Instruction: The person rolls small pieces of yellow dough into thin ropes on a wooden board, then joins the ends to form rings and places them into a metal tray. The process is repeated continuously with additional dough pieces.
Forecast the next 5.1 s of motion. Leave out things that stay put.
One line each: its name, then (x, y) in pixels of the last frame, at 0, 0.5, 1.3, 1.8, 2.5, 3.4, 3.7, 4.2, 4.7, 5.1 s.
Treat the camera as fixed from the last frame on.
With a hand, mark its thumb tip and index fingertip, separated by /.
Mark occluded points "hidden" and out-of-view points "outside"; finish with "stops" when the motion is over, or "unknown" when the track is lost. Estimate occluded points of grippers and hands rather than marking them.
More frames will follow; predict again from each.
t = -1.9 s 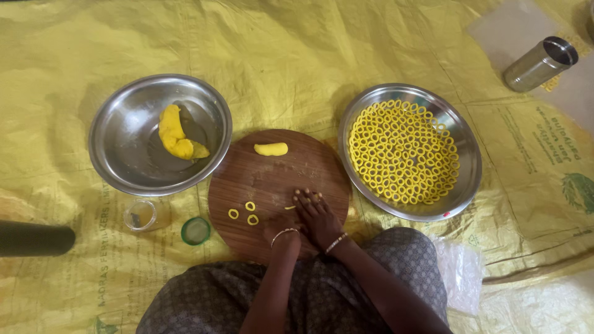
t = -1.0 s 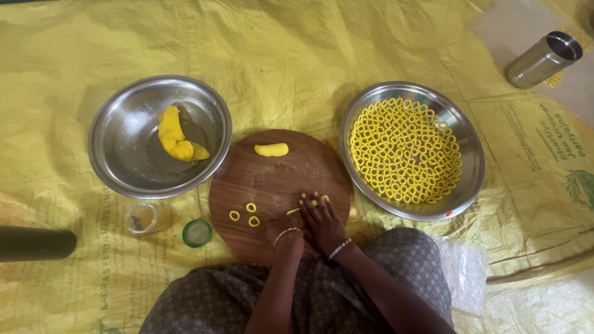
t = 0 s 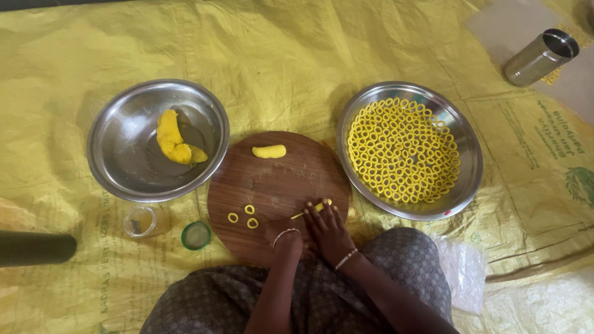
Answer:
thin yellow dough rope: (314, 209) (309, 204) (304, 202) (317, 201) hidden hidden (302, 205) (298, 206) (303, 219) (292, 212)
left hand: (310, 241)/(306, 239) (304, 238)/(302, 234) (281, 227)/(281, 230) (286, 234)/(284, 229) (290, 235)/(287, 232) (274, 244)/(273, 246) (276, 245)/(275, 246) (279, 240)/(276, 241) (288, 246)/(286, 248) (283, 246)/(281, 248)
right hand: (305, 239)/(305, 207) (300, 230)/(303, 196) (317, 207)/(308, 189) (329, 206)/(318, 194) (296, 223)/(297, 197) (282, 223)/(280, 196) (275, 220)/(275, 192) (274, 226)/(270, 198) (290, 252)/(280, 223) (280, 221)/(273, 199)

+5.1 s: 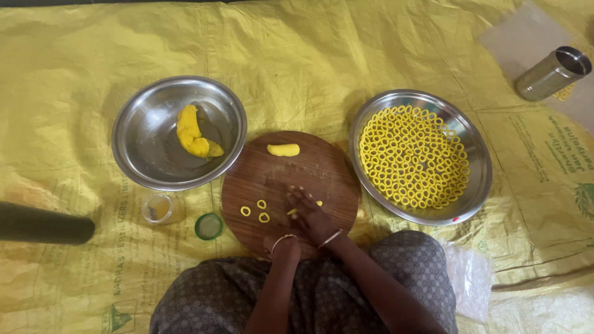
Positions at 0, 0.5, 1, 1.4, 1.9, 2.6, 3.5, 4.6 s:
right hand: (293, 217)/(288, 194) (294, 230)/(286, 204) (299, 233)/(289, 211) (301, 234)/(293, 210) (299, 235)/(292, 209) (300, 234)/(291, 209) (301, 237)/(291, 210) (274, 202)/(271, 195)

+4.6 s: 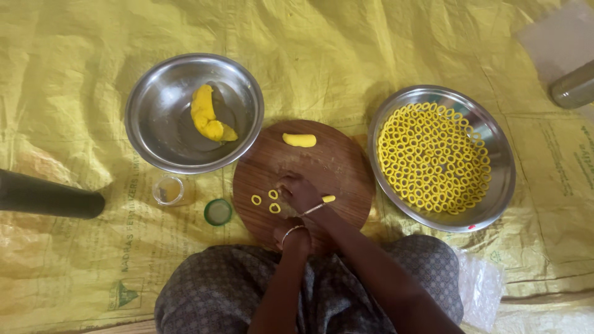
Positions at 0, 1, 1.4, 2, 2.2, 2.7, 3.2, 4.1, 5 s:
yellow dough ring: (273, 194) (292, 179) (399, 176) (398, 178) (396, 178) (395, 178) hidden hidden hidden
left hand: (301, 237)/(298, 235) (298, 235)/(297, 233) (328, 224)/(328, 223) (358, 220)/(357, 217) (359, 220)/(357, 216) (361, 221)/(358, 218) (361, 224)/(358, 219) (305, 211)/(304, 215) (262, 206)/(255, 195)
right hand: (282, 191)/(280, 184) (296, 177)/(299, 172) (390, 170)/(391, 167) (392, 175)/(393, 172) (391, 177)/(391, 172) (391, 177)/(390, 172) (401, 178)/(398, 172) (325, 190)/(322, 182) (283, 204)/(283, 194)

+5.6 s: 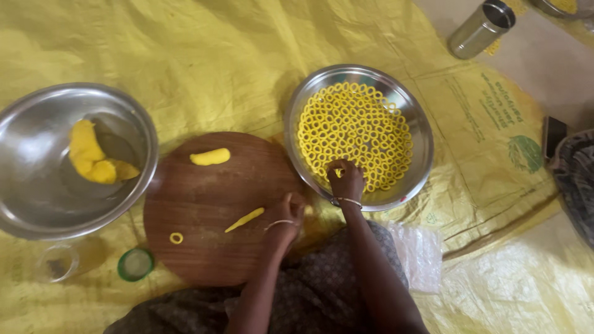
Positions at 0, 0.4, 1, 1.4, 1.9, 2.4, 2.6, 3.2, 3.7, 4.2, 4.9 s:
yellow dough ring: (176, 238) (176, 238) (176, 238) (176, 238) (176, 238) (176, 238) (176, 238) (176, 238) (186, 232) (217, 215) (270, 180)
left hand: (301, 203)/(289, 189) (331, 187)/(304, 168) (328, 183)/(307, 160) (327, 183)/(305, 161) (325, 183)/(307, 161) (316, 177)/(304, 163) (301, 174)/(292, 162) (183, 218)/(184, 211) (184, 231)/(188, 223) (213, 212)/(212, 208) (266, 182)/(264, 179)
right hand: (327, 170)/(327, 167) (339, 174)/(340, 170) (334, 174)/(335, 169) (332, 176)/(332, 171) (334, 177)/(332, 171) (343, 173)/(341, 165) (335, 171)/(332, 164) (266, 202)/(258, 196) (254, 211)/(247, 207) (254, 206)/(249, 196) (274, 185)/(271, 183)

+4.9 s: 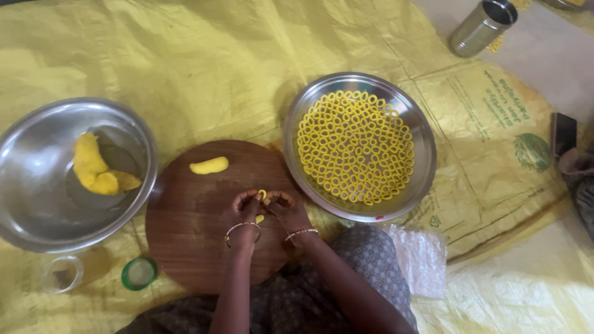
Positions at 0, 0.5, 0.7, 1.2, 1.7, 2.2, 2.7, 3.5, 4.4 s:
thin yellow dough rope: (257, 220) (257, 220) (257, 220) (257, 220) (257, 220) (257, 220) (248, 218) (246, 234) (250, 229)
yellow dough ring: (263, 195) (328, 175) (330, 179) hidden hidden hidden hidden hidden hidden
left hand: (259, 197)/(257, 193) (286, 184)/(282, 179) (307, 198)/(295, 183) (314, 200)/(299, 181) (316, 200)/(300, 179) (306, 202)/(287, 183) (235, 224)/(227, 216) (225, 245)/(217, 237) (220, 256)/(196, 235)
right hand: (268, 200)/(265, 197) (318, 175)/(318, 169) (326, 180)/(326, 176) (324, 180)/(324, 177) (324, 177)/(323, 178) (324, 176)/(323, 176) (319, 182)/(314, 174) (259, 239)/(254, 230) (249, 236)/(241, 226)

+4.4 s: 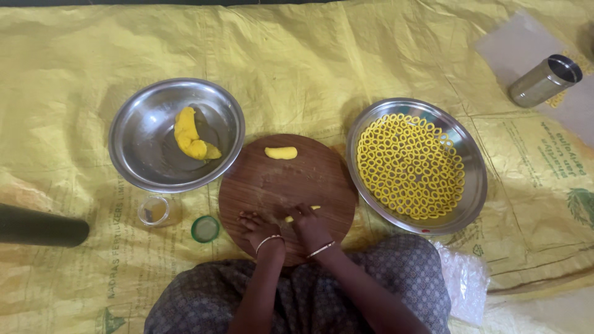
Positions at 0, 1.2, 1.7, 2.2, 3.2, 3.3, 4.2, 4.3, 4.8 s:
thin yellow dough rope: (303, 213) (301, 214) (301, 210) (299, 201) (305, 214) (304, 213) (302, 207) stops
left hand: (270, 236)/(253, 213) (277, 238)/(257, 216) (273, 237)/(255, 215) (271, 228)/(254, 211) (275, 246)/(254, 208) stops
right hand: (302, 219)/(297, 209) (288, 244)/(284, 217) (284, 243)/(277, 216) (277, 226)/(271, 200) (293, 235)/(291, 212) (289, 239)/(286, 215) (280, 230)/(282, 203) stops

